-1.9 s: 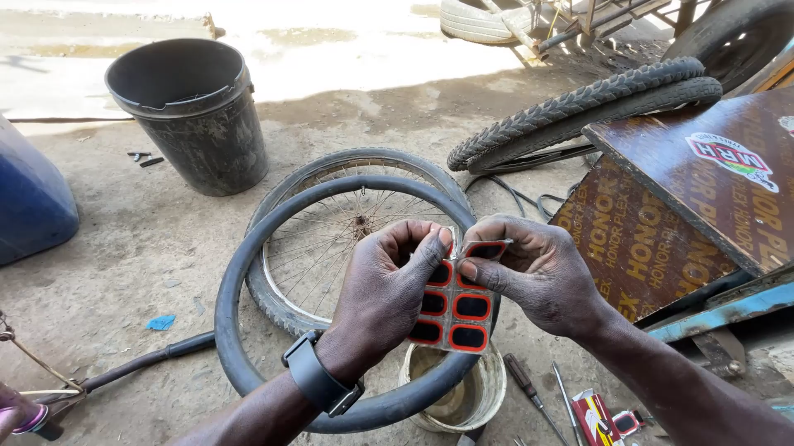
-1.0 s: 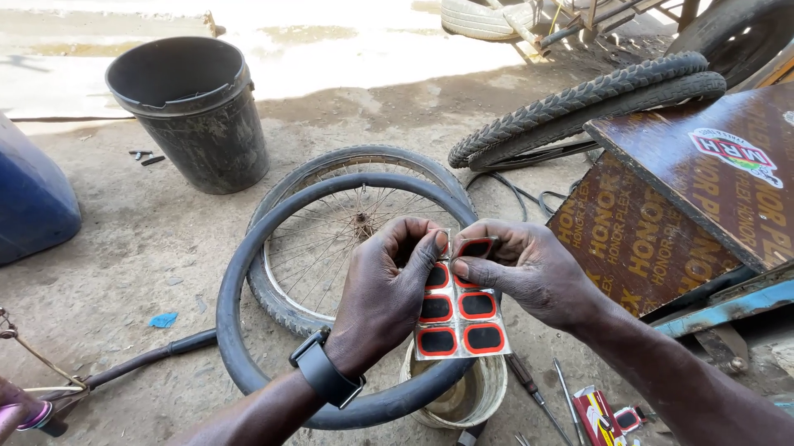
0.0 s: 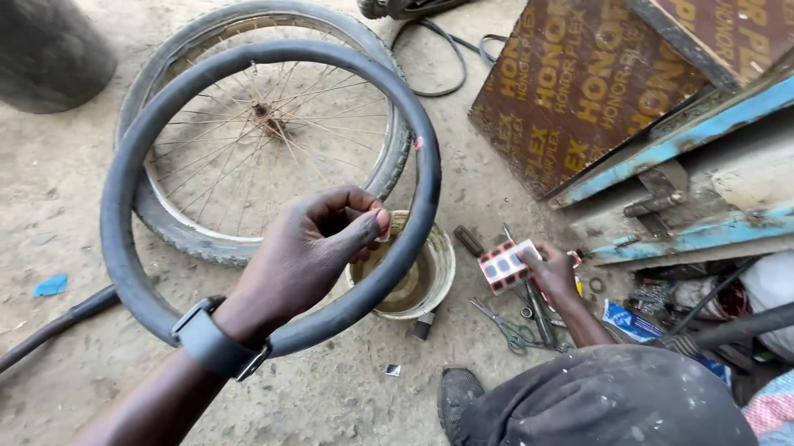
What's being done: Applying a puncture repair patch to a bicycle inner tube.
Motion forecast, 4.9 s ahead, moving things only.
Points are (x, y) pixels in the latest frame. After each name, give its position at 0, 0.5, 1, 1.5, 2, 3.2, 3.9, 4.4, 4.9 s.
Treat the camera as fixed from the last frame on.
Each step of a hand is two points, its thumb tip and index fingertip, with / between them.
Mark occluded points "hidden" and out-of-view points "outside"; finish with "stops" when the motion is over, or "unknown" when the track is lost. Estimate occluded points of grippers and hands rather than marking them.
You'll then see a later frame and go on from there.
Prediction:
sheet of red and black patches: (509, 265) (495, 297) stops
single red-edged rubber patch: (382, 232) (341, 113) (237, 36) (313, 217) (311, 209) (265, 163) (290, 167) (302, 176) (157, 232)
left hand: (388, 215)/(386, 234) (331, 99)/(343, 111) outside (306, 222)/(292, 240) (315, 232)/(307, 252) (235, 162)/(253, 170) (258, 174)/(276, 181) (246, 190)/(295, 202) (113, 263)/(148, 250)
right hand: (521, 253)/(521, 248) (334, 50)/(311, 48) (240, 38)/(235, 37) (320, 229)/(315, 226) (319, 213)/(323, 203) (310, 213)/(297, 179) (325, 173)/(315, 171) (329, 163)/(328, 168) (177, 221)/(189, 222)

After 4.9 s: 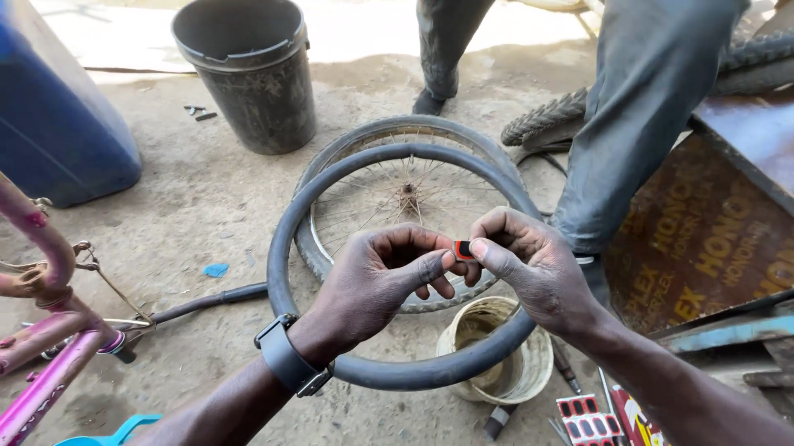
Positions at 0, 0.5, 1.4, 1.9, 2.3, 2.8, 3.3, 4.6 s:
single red-edged rubber patch: (465, 250) (415, 245) (396, 245) (403, 253) (435, 263) (479, 262) (502, 267) (491, 271)
left hand: (454, 258)/(459, 258) (394, 249)/(411, 249) (380, 256)/(391, 251) (387, 259)/(395, 257) (422, 262)/(427, 266) (472, 265)/(472, 270) (502, 274)/(499, 276) (487, 275)/(488, 278)
right hand: (473, 248)/(471, 251) (424, 242)/(425, 243) (405, 243)/(405, 247) (418, 252)/(415, 254) (444, 260)/(447, 248) (485, 270)/(487, 257) (512, 277)/(507, 262) (502, 280)/(491, 265)

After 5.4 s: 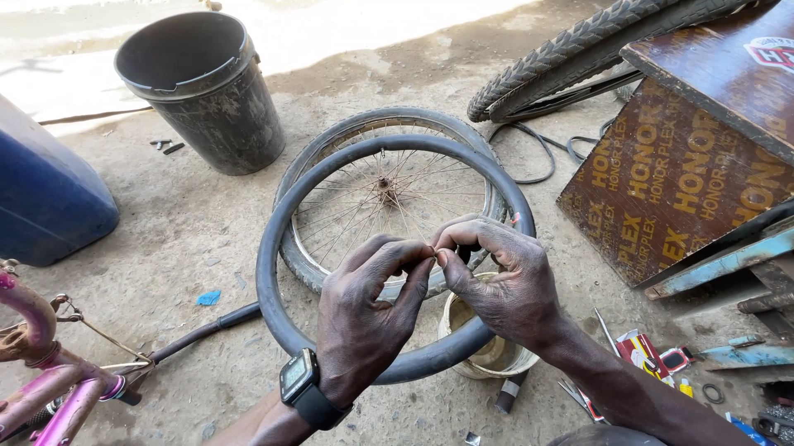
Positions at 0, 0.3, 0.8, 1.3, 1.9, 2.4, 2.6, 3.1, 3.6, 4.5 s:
single red-edged rubber patch: (435, 251) (439, 249) (434, 250) (437, 240) (468, 210) (497, 232) (547, 242) (584, 293) (591, 280) (587, 148)
inflated black inner tube: (462, 343) (462, 343) (462, 343) (462, 343) (462, 343) (462, 343) (462, 343) (462, 343) (486, 319) (480, 218)
small foil patch backing: hidden hidden hidden (430, 246) (415, 226) (467, 424) outside outside stops
left hand: (429, 258)/(434, 257) (432, 255)/(437, 258) (426, 256)/(432, 259) (425, 251)/(427, 247) (406, 235)/(411, 225) (452, 413)/(457, 419) outside (447, 433)/outside (479, 356)/(480, 304) (503, 284)/(485, 216)
right hand: (442, 251)/(440, 253) (447, 250)/(444, 251) (441, 252)/(438, 250) (447, 238)/(438, 238) (490, 215)/(480, 205) (518, 234)/(508, 230) (566, 244)/(556, 240) (601, 297)/(594, 290) (608, 279)/(604, 279) (611, 142)/(600, 139)

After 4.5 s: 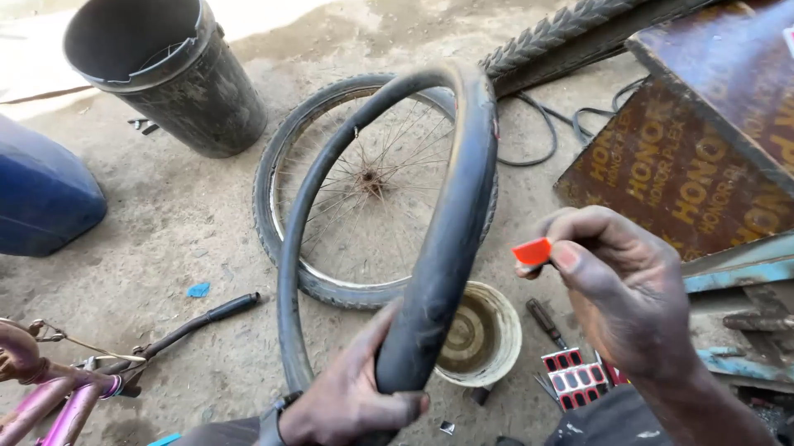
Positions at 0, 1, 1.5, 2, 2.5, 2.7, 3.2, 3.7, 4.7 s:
single red-edged rubber patch: (532, 253) (430, 297) (417, 302) (406, 303) (443, 286) (500, 254) (476, 199) (427, 221) (349, 214)
inflated black inner tube: (440, 266) (418, 270) (417, 266) (422, 265) (433, 267) (455, 272) (371, 250) (262, 228) (19, 341)
spoked bicycle wheel with tire: (368, 182) (368, 182) (368, 182) (368, 182) (368, 182) (368, 182) (368, 182) (368, 182) (345, 191)
left hand: (427, 404)/(430, 294) (374, 380)/(388, 302) (387, 365)/(387, 298) (385, 368)/(390, 300) (389, 382)/(393, 310) (374, 383)/(397, 319) (328, 366)/(343, 290) (261, 331)/(279, 285) outside/(55, 392)
right hand: (559, 252)/(549, 243) (450, 296)/(449, 296) (436, 308)/(433, 305) (418, 319)/(424, 310) (465, 306)/(459, 287) (519, 265)/(523, 256) (489, 195)/(488, 196) (434, 218)/(431, 215) (350, 210)/(354, 211)

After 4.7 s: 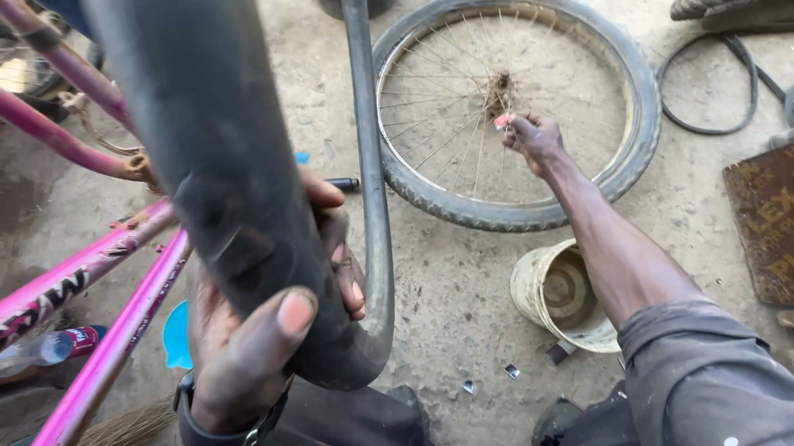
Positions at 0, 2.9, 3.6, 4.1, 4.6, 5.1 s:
single red-edged rubber patch: (502, 121) (242, 291) (307, 358) (303, 392) (288, 418) (290, 415)
inflated black inner tube: (205, 136) (237, 219) (274, 278) (281, 301) (271, 311) (269, 304)
spoked bicycle wheel with tire: (500, 94) (366, 150) stops
left hand: (302, 308)/(331, 200) (295, 356)/(313, 252) (343, 437)/(360, 319) outside/(373, 328) outside/(369, 352) outside/(368, 341)
right hand: (506, 118)/(509, 120) (257, 312)/(258, 287) (318, 394)/(327, 366) (328, 444)/(329, 411) outside/(313, 431) outside/(315, 431)

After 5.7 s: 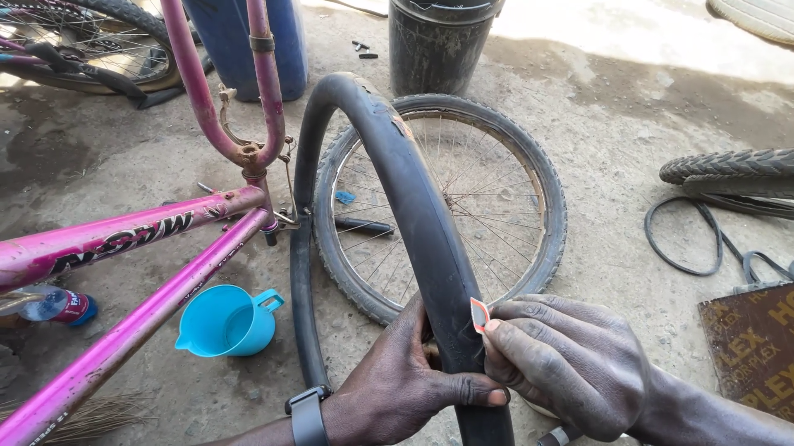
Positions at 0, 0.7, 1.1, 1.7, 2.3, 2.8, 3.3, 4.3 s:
single red-edged rubber patch: (479, 315) (475, 314) (476, 313) (469, 309) (466, 308) (464, 307) (464, 303) (461, 323)
left hand: (503, 395)/(481, 315) (502, 393)/(478, 314) (501, 391)/(477, 311) (499, 389)/(475, 310) (496, 388)/(472, 308) (495, 383)/(471, 307) (495, 379)/(478, 305) (493, 395)/(475, 323)
right hand: (490, 363)/(494, 335) (502, 381)/(485, 339) (489, 367)/(489, 337) (475, 337)/(483, 329) (473, 340)/(479, 327) (472, 340)/(474, 321) (501, 308)/(487, 289) (494, 343)/(475, 328)

